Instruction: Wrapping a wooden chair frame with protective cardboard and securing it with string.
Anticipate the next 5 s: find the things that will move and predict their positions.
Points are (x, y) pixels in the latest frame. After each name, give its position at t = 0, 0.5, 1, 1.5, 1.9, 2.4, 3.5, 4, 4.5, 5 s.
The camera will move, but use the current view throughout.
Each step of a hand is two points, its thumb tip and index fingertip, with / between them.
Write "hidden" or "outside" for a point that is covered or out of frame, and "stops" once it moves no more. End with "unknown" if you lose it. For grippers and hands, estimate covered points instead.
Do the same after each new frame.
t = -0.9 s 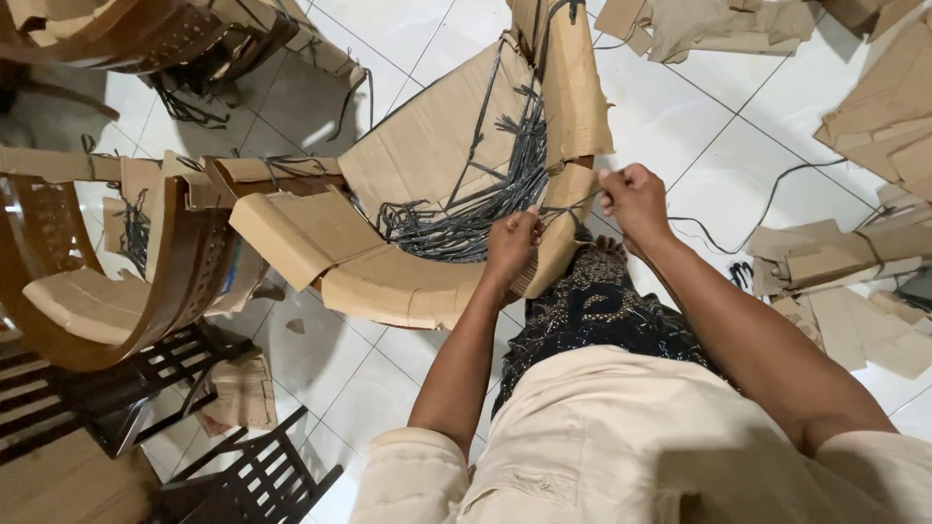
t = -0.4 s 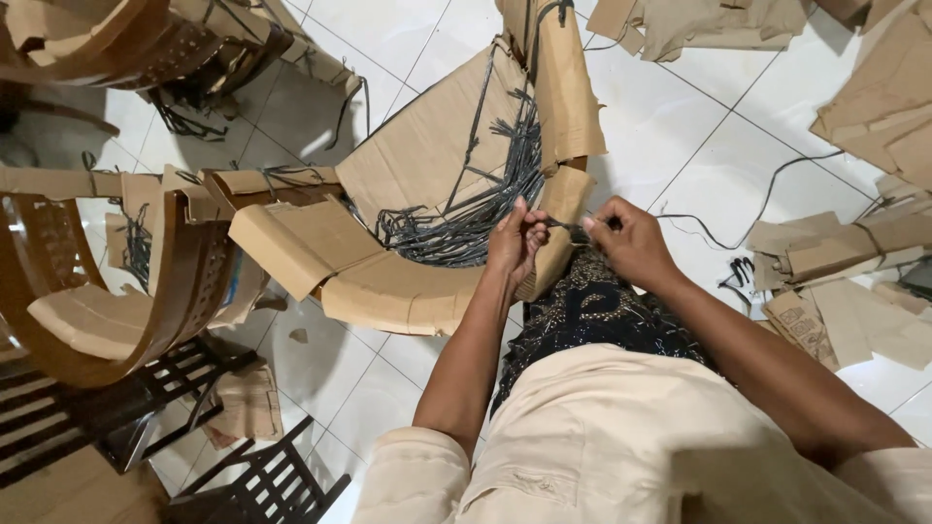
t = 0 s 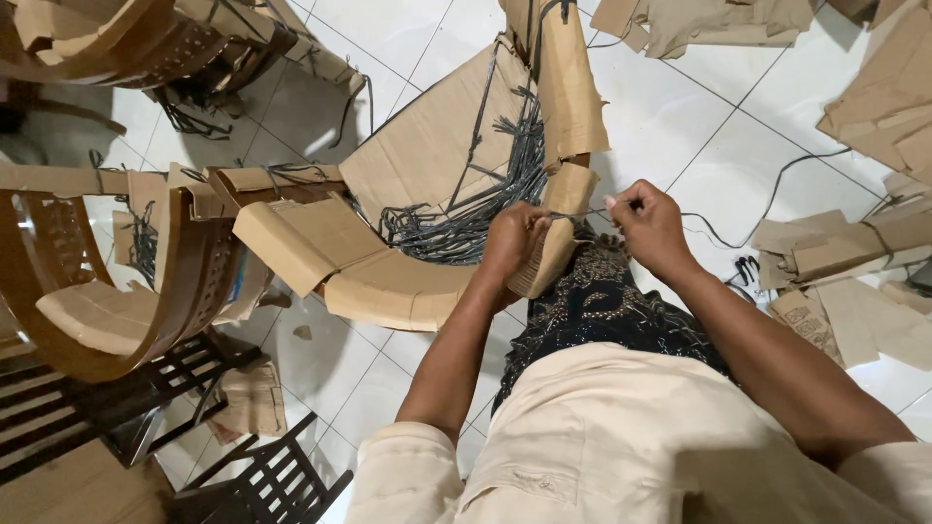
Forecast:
black tying string: (578, 215) (580, 217) (580, 212) (562, 203) (559, 204) (559, 210) (560, 210) stops
left hand: (549, 220)/(549, 214) (539, 224)/(536, 230) (571, 224)/(567, 212) (569, 214)/(566, 213) (566, 207)/(562, 210) (551, 195)/(552, 197) (561, 218)/(551, 191) (566, 219)/(562, 208) (566, 217)/(561, 213) (546, 222)/(546, 221)
right hand: (610, 199)/(615, 208) (627, 214)/(628, 228) (598, 209)/(601, 214) (572, 198)/(550, 187) (569, 208)/(560, 202) (560, 212)/(563, 204) (568, 212)/(565, 211) (569, 206)/(562, 205) (571, 208)/(567, 208) (584, 197)/(580, 196)

